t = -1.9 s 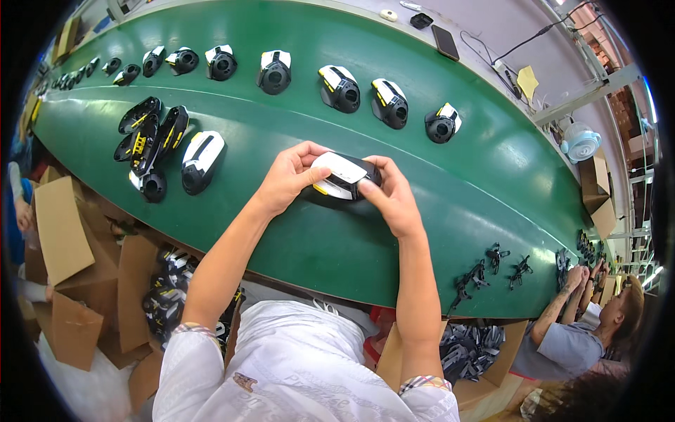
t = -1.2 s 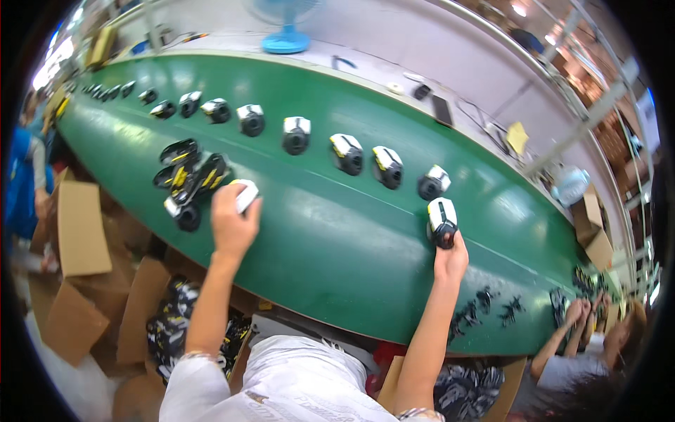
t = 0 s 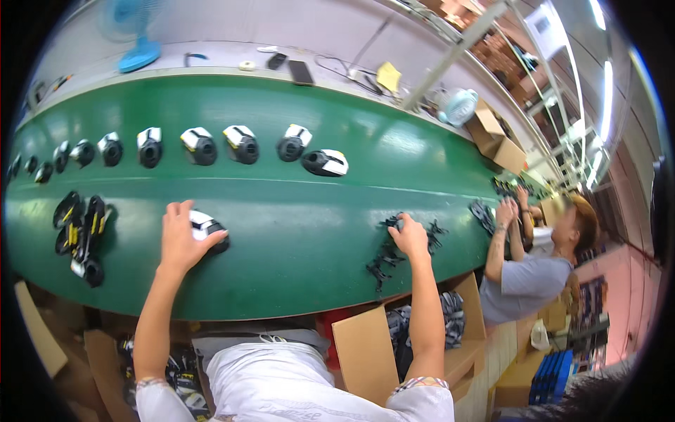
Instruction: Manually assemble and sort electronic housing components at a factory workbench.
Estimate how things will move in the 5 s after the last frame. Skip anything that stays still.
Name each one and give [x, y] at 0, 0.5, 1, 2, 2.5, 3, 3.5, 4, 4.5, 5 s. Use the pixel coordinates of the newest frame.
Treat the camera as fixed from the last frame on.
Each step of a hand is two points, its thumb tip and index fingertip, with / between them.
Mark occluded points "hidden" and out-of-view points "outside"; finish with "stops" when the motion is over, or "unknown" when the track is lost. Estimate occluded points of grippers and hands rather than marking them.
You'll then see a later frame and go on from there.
black and white plastic housing: [208, 231] [242, 241] [266, 213] [256, 209] [256, 206] [261, 210] [257, 214] [259, 219] [289, 220] [400, 170]
black and white plastic housing: [76, 232] [76, 232] [76, 232] [76, 232] [76, 232] [76, 232] [76, 232] [76, 232] [76, 232] [101, 219]
small black plastic insert: [393, 223] [392, 219] [318, 224] [258, 206] [261, 209] [260, 217] [256, 217] [265, 226] [284, 220] hidden
left hand: [224, 233]/[195, 204] [237, 229]/[232, 218] [262, 199]/[258, 186] [242, 208]/[246, 194] [253, 217]/[247, 196] [252, 220]/[249, 199] [244, 218]/[245, 198] [256, 223]/[250, 206] [231, 209]/[227, 201] [109, 240]/[97, 231]
right hand: [394, 231]/[407, 220] [390, 212]/[391, 203] [326, 217]/[326, 216] [280, 198]/[279, 188] [272, 205]/[278, 185] [264, 216]/[275, 185] [266, 216]/[269, 191] [270, 208]/[272, 196] [309, 206]/[305, 192] [398, 173]/[401, 170]

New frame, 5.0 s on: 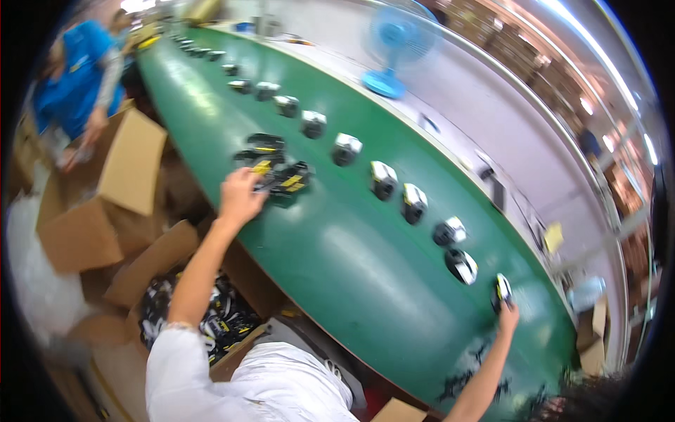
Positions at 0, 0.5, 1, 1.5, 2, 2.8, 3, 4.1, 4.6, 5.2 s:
black and white plastic housing: [502, 292] [489, 275] stops
black and white plastic housing: [264, 172] [348, 226] [404, 283] [407, 284] [410, 287] [411, 285] [405, 287] [418, 295] [446, 285] [466, 256]
small black plastic insert: [473, 340] [473, 340] [477, 329] [406, 283] [407, 288] [404, 293] [399, 292] [398, 307] [434, 276] hidden
left hand: [259, 192]/[254, 177] [333, 220]/[334, 212] [394, 272]/[398, 273] [395, 272]/[404, 274] [397, 277]/[404, 276] [400, 284]/[397, 276] [399, 283]/[398, 277] [395, 298]/[396, 287] [358, 255]/[361, 243] [252, 200]/[239, 185]
right hand: [499, 294]/[502, 293] [476, 354]/[490, 344] [477, 332]/[481, 331] [414, 287]/[419, 280] [418, 291]/[423, 285] [408, 292]/[424, 279] [405, 292]/[419, 284] [415, 305]/[418, 295] [445, 291]/[441, 283] [472, 335]/[484, 326]

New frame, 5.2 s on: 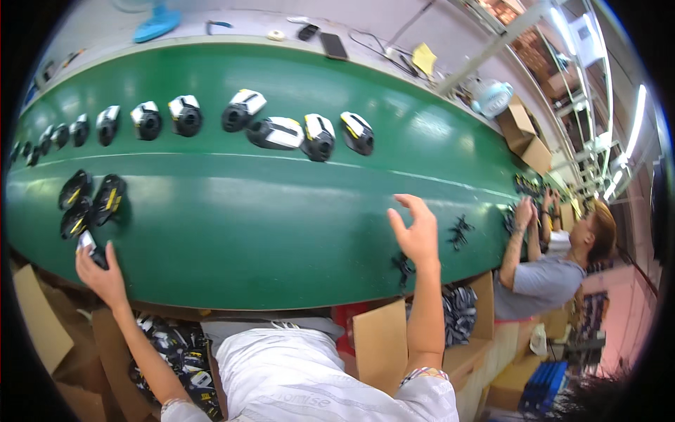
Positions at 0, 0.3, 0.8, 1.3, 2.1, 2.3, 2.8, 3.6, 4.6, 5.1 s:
black and white plastic housing: [92, 250] [92, 263] [147, 252] [251, 241] [257, 217] [261, 224] [286, 181] [294, 195] [299, 202] [297, 204]
small black plastic insert: hidden hidden [340, 208] [361, 197] [289, 187] [288, 225] [309, 196] [299, 198] [301, 211] [297, 211]
left hand: [105, 245]/[87, 245] [103, 260]/[82, 262] [165, 262]/[129, 250] [228, 235]/[212, 212] [235, 201]/[239, 188] [265, 191]/[273, 178] [273, 191]/[282, 186] [282, 211]/[283, 193] [293, 212]/[285, 202] [289, 208]/[285, 201]
right hand: [393, 213]/[402, 195] [403, 255]/[432, 233] [344, 211]/[343, 199] [371, 189]/[372, 180] [294, 194]/[294, 195] [293, 209]/[292, 213] [310, 191]/[310, 194] [314, 194]/[307, 194] [302, 210]/[315, 171] [301, 207]/[314, 179]

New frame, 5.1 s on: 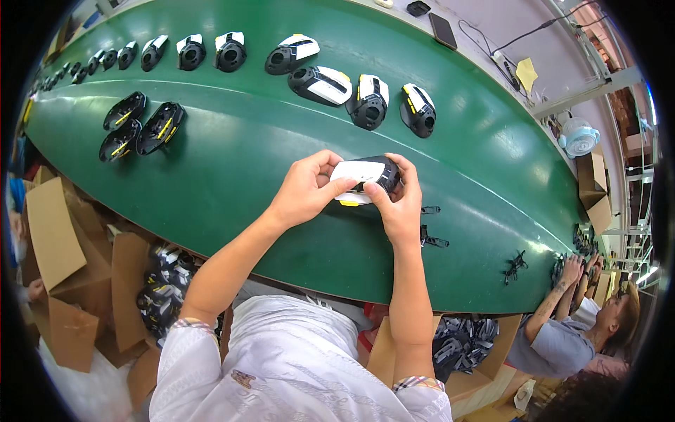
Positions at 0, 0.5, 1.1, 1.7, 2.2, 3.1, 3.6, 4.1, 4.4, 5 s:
black and white plastic housing: [363, 179] [362, 175] [359, 186] [357, 187] [356, 182] [365, 191] [355, 182] [353, 182] [356, 185] [343, 178]
small black plastic insert: [360, 187] [364, 176] [362, 181] [360, 181] [360, 180] [361, 197] [353, 187] [351, 190] [355, 194] [344, 181]
left hand: [353, 181]/[349, 171] [352, 164]/[351, 165] [353, 164]/[354, 176] [353, 163]/[350, 178] [350, 164]/[347, 171] [360, 187]/[350, 178] [347, 172]/[345, 165] [346, 180]/[345, 165] [348, 184]/[346, 168] [337, 165]/[338, 159]
right hand: [367, 185]/[389, 157] [371, 181]/[391, 161] [378, 185]/[382, 181] [376, 187]/[382, 183] [372, 191]/[378, 185] [371, 195]/[373, 166] [371, 190]/[378, 160] [365, 192]/[377, 169] [380, 184]/[382, 167] [353, 198]/[369, 167]

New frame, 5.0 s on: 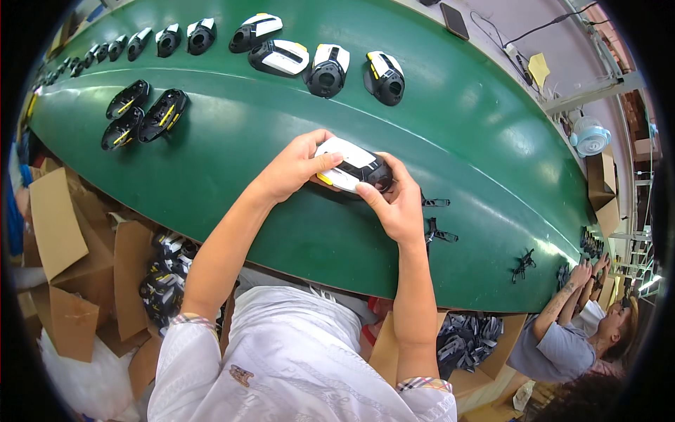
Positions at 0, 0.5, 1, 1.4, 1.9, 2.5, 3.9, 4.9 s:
black and white plastic housing: [351, 168] [353, 167] [359, 169] [366, 173] [368, 168] [375, 164] [420, 85] [420, 85]
black and white plastic housing: [162, 115] [162, 115] [162, 115] [162, 115] [162, 115] [162, 115] [217, 113] [334, 166]
small black plastic insert: [352, 170] [354, 169] [360, 181] [367, 182] [362, 173] hidden hidden hidden
small black plastic insert: [435, 202] [435, 202] [435, 202] [435, 202] [435, 202] [435, 202] [435, 202] [385, 162]
left hand: [345, 154]/[346, 148] [346, 155]/[347, 151] [352, 172]/[350, 155] [360, 171]/[361, 159] [353, 158]/[362, 153] [345, 151]/[358, 144] [225, 131]/[219, 109] [349, 137]/[354, 118]
right hand: [361, 188]/[377, 157] [366, 190]/[375, 155] [379, 177]/[384, 155] [381, 177]/[389, 151] [376, 179]/[391, 155] [358, 166]/[392, 150] [450, 211]/[455, 195] [397, 160]/[399, 146]

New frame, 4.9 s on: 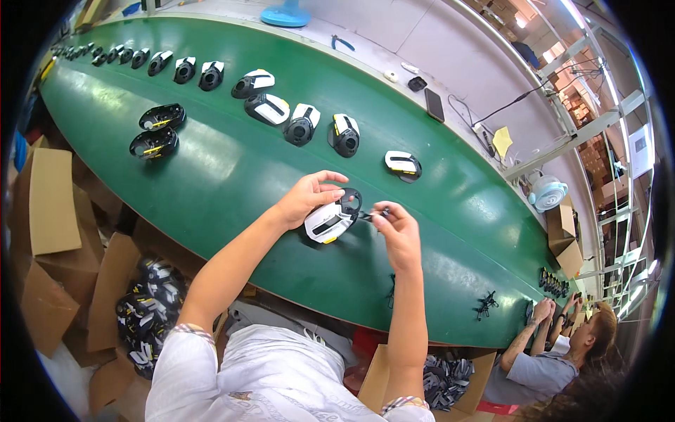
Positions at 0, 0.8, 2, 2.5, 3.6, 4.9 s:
black and white plastic housing: [333, 215] [356, 199] [364, 207] stops
small black plastic insert: [372, 214] [391, 199] [356, 218] [352, 212] [348, 211] [354, 202]
left hand: [343, 195]/[347, 181] [340, 197]/[347, 194] [347, 217]/[343, 206] [341, 208]/[338, 199] [332, 200]/[332, 196] [337, 190]/[335, 191]
right hand: [379, 216]/[381, 205] [397, 206]/[405, 194] [358, 221]/[375, 198] [360, 221]/[371, 200] [353, 228]/[364, 204] [373, 209]/[373, 195]

